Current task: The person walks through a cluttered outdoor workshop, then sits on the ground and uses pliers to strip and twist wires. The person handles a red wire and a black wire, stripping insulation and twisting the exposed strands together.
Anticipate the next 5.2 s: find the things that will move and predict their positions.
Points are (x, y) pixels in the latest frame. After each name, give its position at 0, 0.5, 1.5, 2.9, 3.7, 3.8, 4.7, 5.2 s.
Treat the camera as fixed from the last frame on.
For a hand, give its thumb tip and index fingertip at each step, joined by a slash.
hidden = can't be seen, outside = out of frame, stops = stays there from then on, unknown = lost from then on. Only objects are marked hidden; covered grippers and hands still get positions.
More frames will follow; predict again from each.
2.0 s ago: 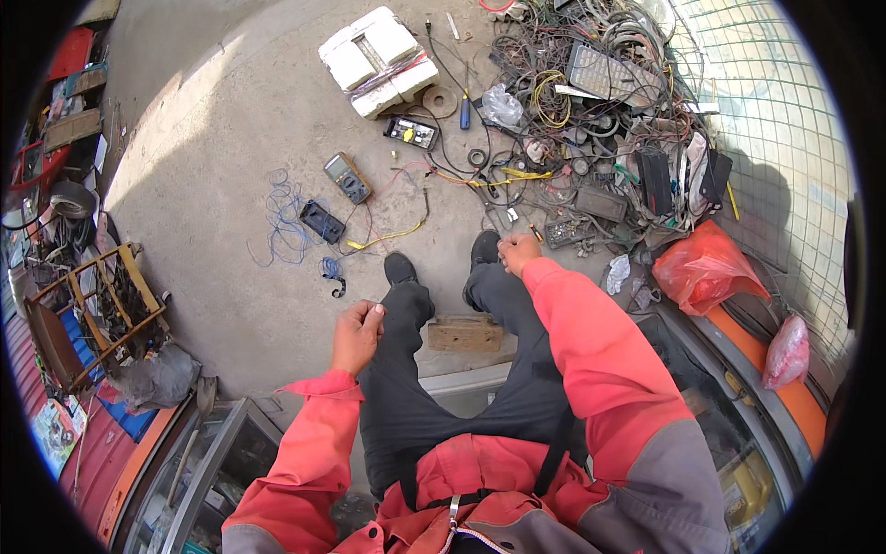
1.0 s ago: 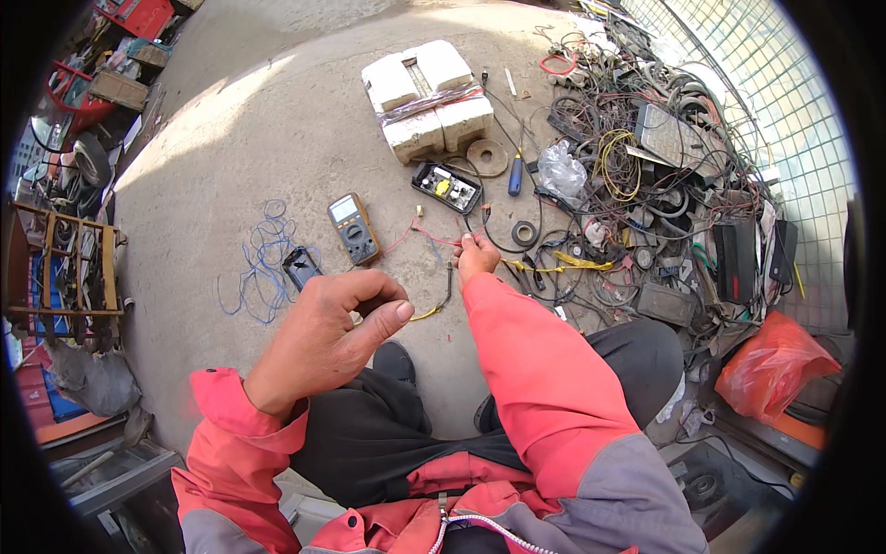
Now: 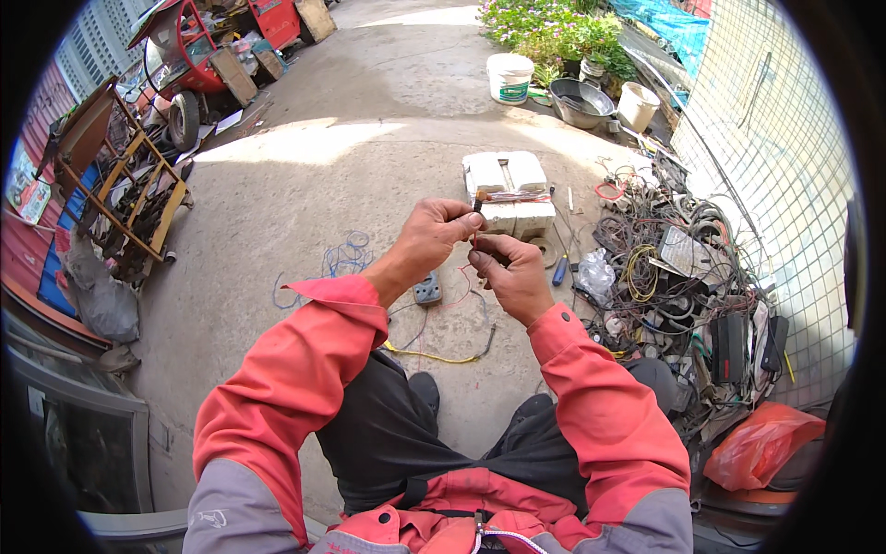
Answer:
red wire: (467, 271) (464, 271) (533, 195) (508, 241) (527, 279) (527, 275) (477, 308) (423, 296)
left hand: (481, 219)/(485, 227) (481, 227)/(483, 232) (461, 257)/(447, 279) (468, 221)/(466, 213) (505, 269)/(511, 257) (501, 260)/(502, 247) (495, 244)/(506, 253) (459, 206)/(480, 205)
right hand: (475, 255)/(472, 245) (483, 224)/(484, 211) (708, 154)/(697, 148) (586, 360)/(599, 365) (530, 308)/(520, 304) (528, 309)/(521, 303) (480, 358)/(475, 357) (606, 274)/(598, 263)

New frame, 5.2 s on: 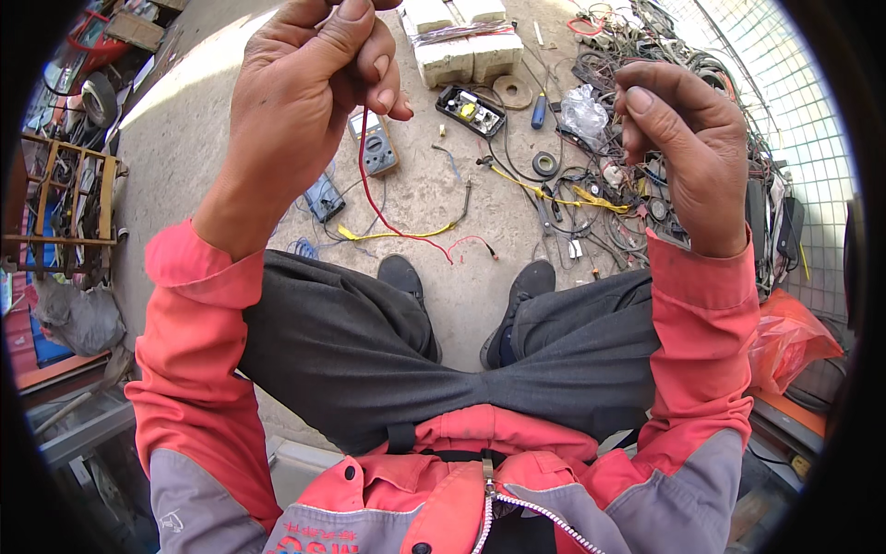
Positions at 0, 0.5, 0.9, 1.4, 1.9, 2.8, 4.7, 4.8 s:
red wire: (364, 166) (345, 177) (315, 158) (358, 135) (375, 135) (362, 50) (426, 52) (424, 51)
lead wrapped in yellow and black tape: (584, 198) (584, 198) (584, 198) (584, 198) (584, 198) (584, 201) (487, 101) (480, 101)
left hand: (351, 4)/outside (328, 12)/(376, 8) (269, 26)/(289, 65) (312, 28)/(306, 87) (339, 40)/(313, 95) (352, 53)/(335, 104) (462, 84)/(460, 97) (462, 83)/(459, 96)
right hand: (637, 98)/(619, 81) (688, 111)/(676, 105) (631, 135)/(624, 138) (662, 148)/(657, 154) (634, 215)/(632, 213) (628, 199)/(629, 185) (597, 18)/(577, 33) (598, 19)/(578, 34)

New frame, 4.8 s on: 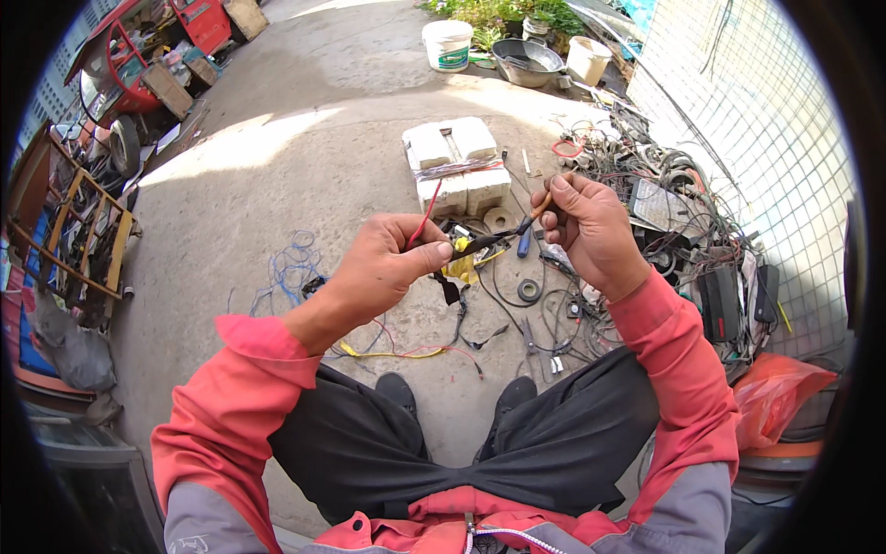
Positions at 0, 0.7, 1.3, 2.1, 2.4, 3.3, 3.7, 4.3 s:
red wire: (424, 222) (403, 212) (449, 231) (453, 231) (452, 237) (457, 252) (454, 240) (450, 228)
lead wrapped in yellow and black tape: (465, 260) (462, 250) (488, 281) (467, 299) (463, 299) (448, 313) (463, 306) (466, 287)
left hand: (451, 250)/(448, 258) (436, 238)/(431, 247) (482, 262)/(480, 240) (486, 264)/(486, 264) (482, 274)/(475, 271) (469, 280)/(463, 276) (477, 276)/(471, 269) (489, 263)/(478, 254)
right hand: (560, 178)/(544, 194) (579, 164)/(561, 181) (556, 172)/(541, 194) (527, 198)/(522, 207) (524, 196)/(525, 210) (520, 200)/(525, 213) (524, 196)/(518, 207) (521, 200)/(513, 207)

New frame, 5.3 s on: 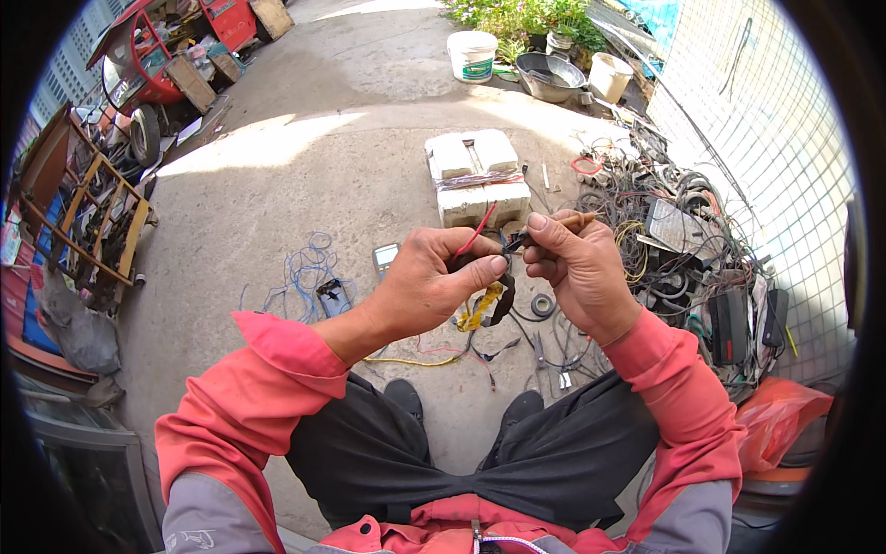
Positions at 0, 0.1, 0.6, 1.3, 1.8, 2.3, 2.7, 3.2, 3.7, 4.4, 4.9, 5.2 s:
red wire: (475, 234) (474, 234) (470, 229) (473, 241) (470, 242) (473, 248) (484, 265) (467, 292) (446, 262) (441, 243) (447, 243) (449, 246)
orange test probe: (562, 226) (562, 225) (559, 227) (550, 231) (548, 231) (549, 231) (549, 235) (551, 237) (554, 233) (545, 239) (539, 244) (536, 244)
lead wrapped in yellow and black tape: (483, 305) (490, 299) (486, 251) (489, 310) (463, 319) (456, 322) (464, 329) (482, 264) (478, 299) (473, 306) (487, 323) (482, 322)
left hand: (502, 266)/(498, 268) (504, 266)/(499, 264) (505, 264)/(500, 237) (509, 264)/(501, 249) (504, 276)/(483, 277) (489, 280)/(472, 280) (480, 272)/(460, 274) (482, 278)/(472, 273) (485, 272)/(487, 265) (488, 265)/(497, 262) (495, 265)/(496, 279) (500, 275)/(496, 287)
right hand: (540, 219)/(543, 230) (540, 219)/(543, 229) (542, 219)/(541, 231) (543, 219)/(539, 230) (537, 218)/(530, 234) (534, 222)/(528, 239) (531, 226)/(526, 243) (535, 231)/(527, 246) (544, 227)/(527, 247) (543, 227)/(528, 251) (535, 233)/(519, 258) (531, 234)/(518, 258)

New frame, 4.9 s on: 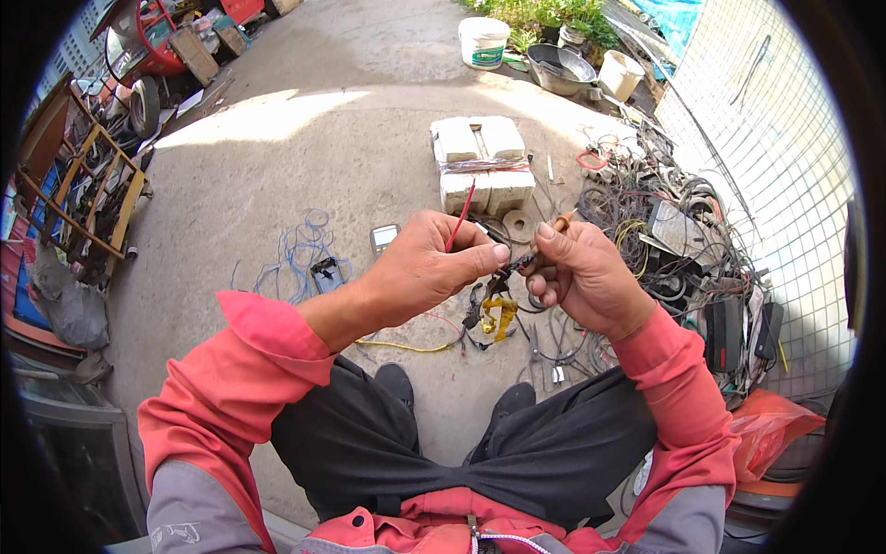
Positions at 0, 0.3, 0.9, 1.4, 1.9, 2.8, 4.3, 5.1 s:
red wire: (457, 226) (460, 229) (458, 228) (479, 256) (482, 340) (505, 321) (490, 353) (484, 248)
orange test probe: (552, 234) (549, 234) (548, 236) (550, 233) (551, 231) (560, 226) (568, 222) (545, 227)
lead wrapped in yellow and black tape: (494, 313) (489, 311) (484, 301) (474, 313) (501, 262) (504, 293) (525, 295) (499, 302)
left hand: (508, 252)/(506, 267) (512, 264)/(505, 275) (505, 264)/(499, 270) (504, 283)/(502, 278) (479, 292)/(497, 287) (498, 269)/(506, 258) (495, 295)/(509, 276) (518, 262)/(514, 261)
right hand: (550, 222)/(531, 247) (545, 223)/(529, 247) (535, 239)/(525, 259) (534, 227)/(529, 249) (539, 219)/(531, 246) (540, 214)/(527, 245) (562, 201)/(559, 224) (547, 207)/(536, 234)

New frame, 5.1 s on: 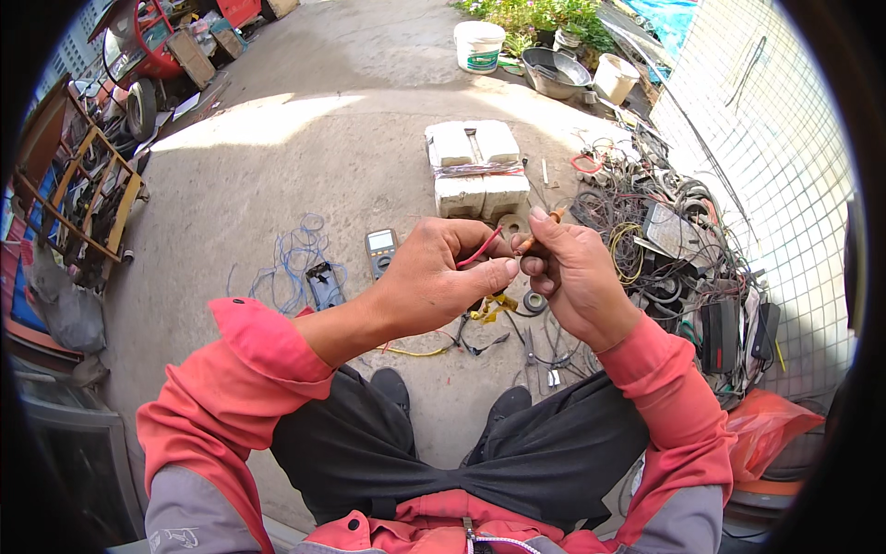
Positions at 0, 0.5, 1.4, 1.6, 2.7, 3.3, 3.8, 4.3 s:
red wire: (478, 252) (478, 245) (472, 244) (471, 243) (463, 262) (463, 263) (472, 252) (477, 240)
lead wrapped in yellow and black tape: (493, 306) (487, 325) (502, 313) (506, 315) (506, 296) (507, 298) (492, 312) (488, 314)
left hand: (511, 266)/(508, 265) (510, 270)/(513, 273) (506, 273)/(508, 270) (504, 272)/(505, 271) (495, 281)/(489, 278) (497, 282)/(490, 279) (494, 286)/(496, 259) (500, 286)/(507, 266)

